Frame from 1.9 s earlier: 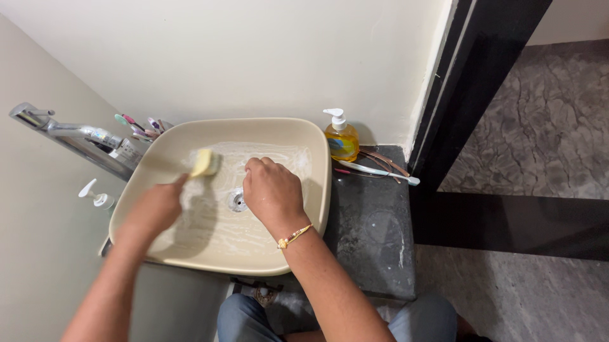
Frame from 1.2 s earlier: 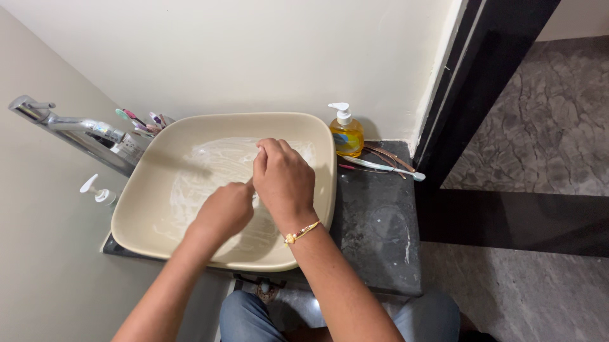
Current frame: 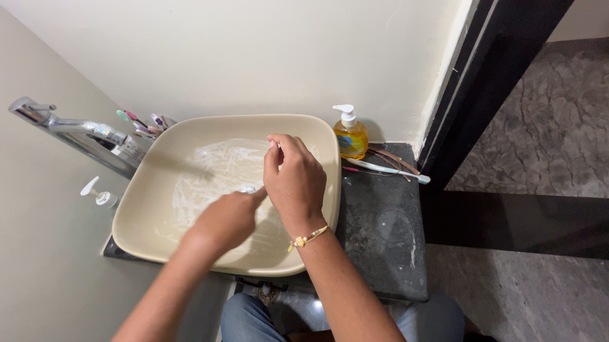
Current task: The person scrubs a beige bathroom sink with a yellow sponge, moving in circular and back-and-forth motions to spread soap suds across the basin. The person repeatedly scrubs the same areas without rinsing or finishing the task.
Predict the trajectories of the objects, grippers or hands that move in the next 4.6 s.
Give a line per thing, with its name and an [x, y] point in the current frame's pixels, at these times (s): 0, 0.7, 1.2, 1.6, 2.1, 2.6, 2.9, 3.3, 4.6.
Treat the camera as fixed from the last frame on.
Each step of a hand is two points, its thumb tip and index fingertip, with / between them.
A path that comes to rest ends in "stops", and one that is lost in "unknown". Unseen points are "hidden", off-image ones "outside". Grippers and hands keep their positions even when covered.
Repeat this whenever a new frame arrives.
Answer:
yellow long-handled scrub brush: [251, 180] [264, 202] [307, 147] [256, 147] [240, 149] [250, 178] [185, 163] [198, 154] [272, 141]
left hand: [244, 214]/[261, 198] [223, 229]/[249, 206] [277, 197]/[278, 193] [237, 185]/[242, 161] [221, 182]/[228, 163] [210, 216]/[232, 187] [164, 191]/[170, 172] [189, 178]/[192, 163] [260, 165]/[266, 146]
right hand: [275, 147]/[272, 142] [275, 144]/[273, 139] [276, 145]/[274, 142] [276, 147]/[273, 143] [275, 148]/[272, 143] [275, 149]/[272, 146] [273, 149]/[271, 145] [273, 151]/[271, 147] [254, 198]/[264, 162]

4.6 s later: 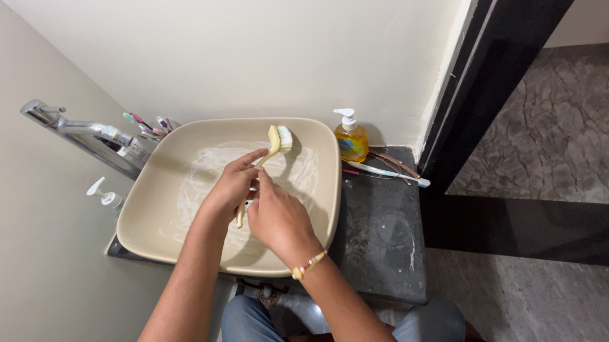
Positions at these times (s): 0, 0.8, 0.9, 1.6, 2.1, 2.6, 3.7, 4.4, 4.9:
yellow long-handled scrub brush: [273, 145] [251, 166] [246, 203] [298, 180] [303, 161] hidden [301, 157] [273, 155] [254, 154]
left hand: [261, 169]/[267, 150] [264, 173]/[274, 174] [239, 182]/[241, 174] [235, 196]/[237, 184] [237, 199]/[238, 188] [242, 202]/[244, 192] [245, 208]/[248, 196] stops
right hand: [255, 201]/[265, 166] [277, 196]/[281, 180] [277, 220]/[278, 216] [314, 195]/[317, 205] [307, 184]/[312, 196] [289, 195]/[288, 204] [293, 192]/[290, 199] [280, 222]/[282, 224] [267, 175]/[268, 177]

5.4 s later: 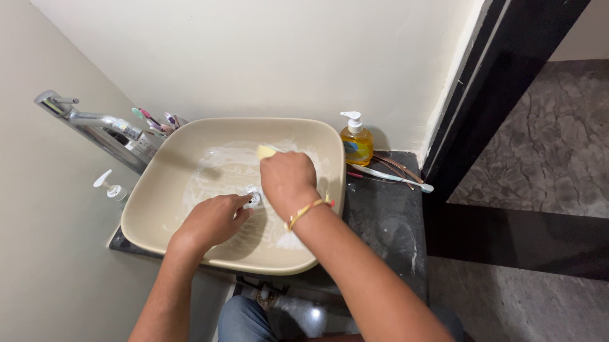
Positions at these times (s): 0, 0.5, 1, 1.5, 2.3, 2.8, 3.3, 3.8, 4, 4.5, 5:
yellow long-handled scrub brush: [267, 152] [293, 155] [276, 156] [251, 207] [245, 176] [227, 168] [188, 164] [179, 178] [203, 156] [218, 185] [200, 195]
left hand: [247, 213]/[250, 201] [247, 213]/[250, 200] [229, 193]/[226, 181] [227, 186]/[223, 182] [229, 182]/[224, 179] [214, 173]/[226, 176] [175, 190]/[171, 173] [155, 202]/[153, 198] [183, 186]/[185, 175] [185, 209]/[191, 197] [160, 221]/[165, 209]
right hand: [276, 174]/[277, 182] [288, 181]/[287, 187] [268, 192]/[265, 195] [274, 218]/[274, 223] [262, 197]/[265, 201] [213, 192]/[214, 201] [235, 173]/[244, 181] [235, 177]/[246, 186] [238, 178]/[247, 186] [245, 184]/[245, 186] [246, 185]/[245, 188]

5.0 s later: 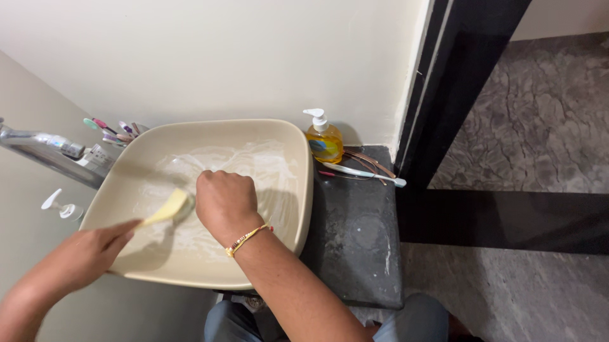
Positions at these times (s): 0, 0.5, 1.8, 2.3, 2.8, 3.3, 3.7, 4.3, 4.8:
yellow long-handled scrub brush: [171, 206] [160, 243] [191, 239] [204, 240] [201, 241] [214, 220] [198, 193] [199, 169] [206, 166]
left hand: [128, 238]/[135, 225] [97, 265]/[108, 253] [151, 259]/[164, 243] [163, 258]/[178, 242] [156, 263]/[169, 250] [186, 238]/[196, 224] [180, 220]/[181, 215] [180, 197]/[186, 181] [189, 202]/[195, 185]
right hand: [212, 195]/[212, 197] [215, 198]/[213, 203] [213, 190]/[215, 194] [205, 176]/[217, 186] [209, 160]/[220, 169] [211, 159]/[221, 168] [214, 160]/[225, 172] [224, 173]/[231, 175] [222, 170]/[231, 177]

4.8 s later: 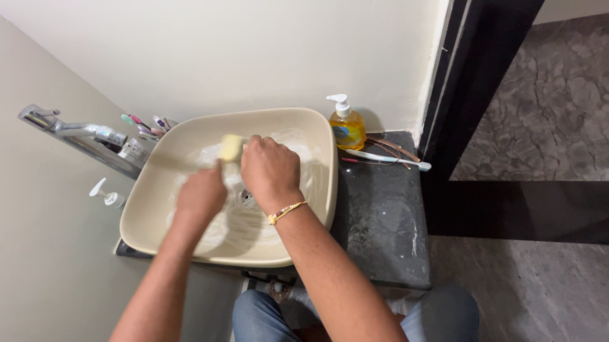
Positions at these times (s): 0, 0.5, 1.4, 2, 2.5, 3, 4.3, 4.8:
yellow long-handled scrub brush: [229, 150] [245, 142] [238, 147] [216, 146] [226, 147] hidden [252, 170] [236, 173]
left hand: [214, 183]/[219, 168] [229, 179]/[231, 174] [227, 180]/[230, 171] [220, 165]/[230, 158] [231, 151]/[251, 157] [232, 175]/[237, 168] [192, 159]/[196, 152] [197, 160]/[199, 155]
right hand: [246, 148]/[255, 156] [247, 149]/[254, 155] [247, 150]/[255, 155] [220, 197]/[227, 180] [240, 176]/[247, 162] [240, 182]/[245, 182] [278, 172]/[282, 171] [261, 184]/[265, 180]

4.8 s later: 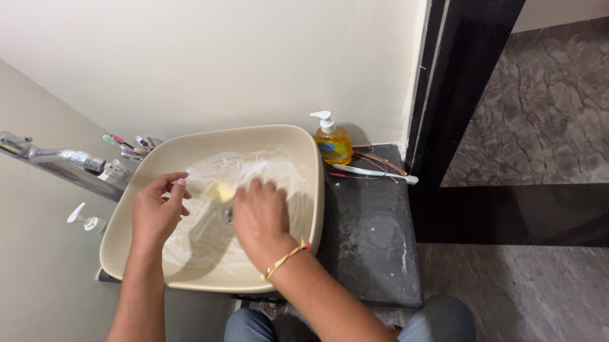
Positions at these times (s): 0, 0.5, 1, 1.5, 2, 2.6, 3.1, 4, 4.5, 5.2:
yellow long-handled scrub brush: [224, 193] [238, 164] [205, 208] [225, 185] [246, 203] [234, 255] [265, 189] [263, 186] [231, 193] [207, 176]
left hand: [183, 181]/[186, 175] [183, 183]/[187, 177] [184, 183]/[188, 178] [183, 184]/[187, 179] [183, 184]/[186, 178] [184, 185]/[187, 179] [186, 187]/[190, 182] [189, 187]/[192, 185] [187, 186]/[191, 183] [169, 180]/[170, 174]
right hand: [249, 204]/[253, 199] [256, 187]/[259, 182] [241, 207]/[243, 202] [250, 201]/[251, 196] [274, 209]/[276, 207] [268, 243]/[273, 242] [292, 198]/[296, 195] [287, 191]/[291, 186] [257, 200]/[264, 193] [218, 200]/[224, 194]

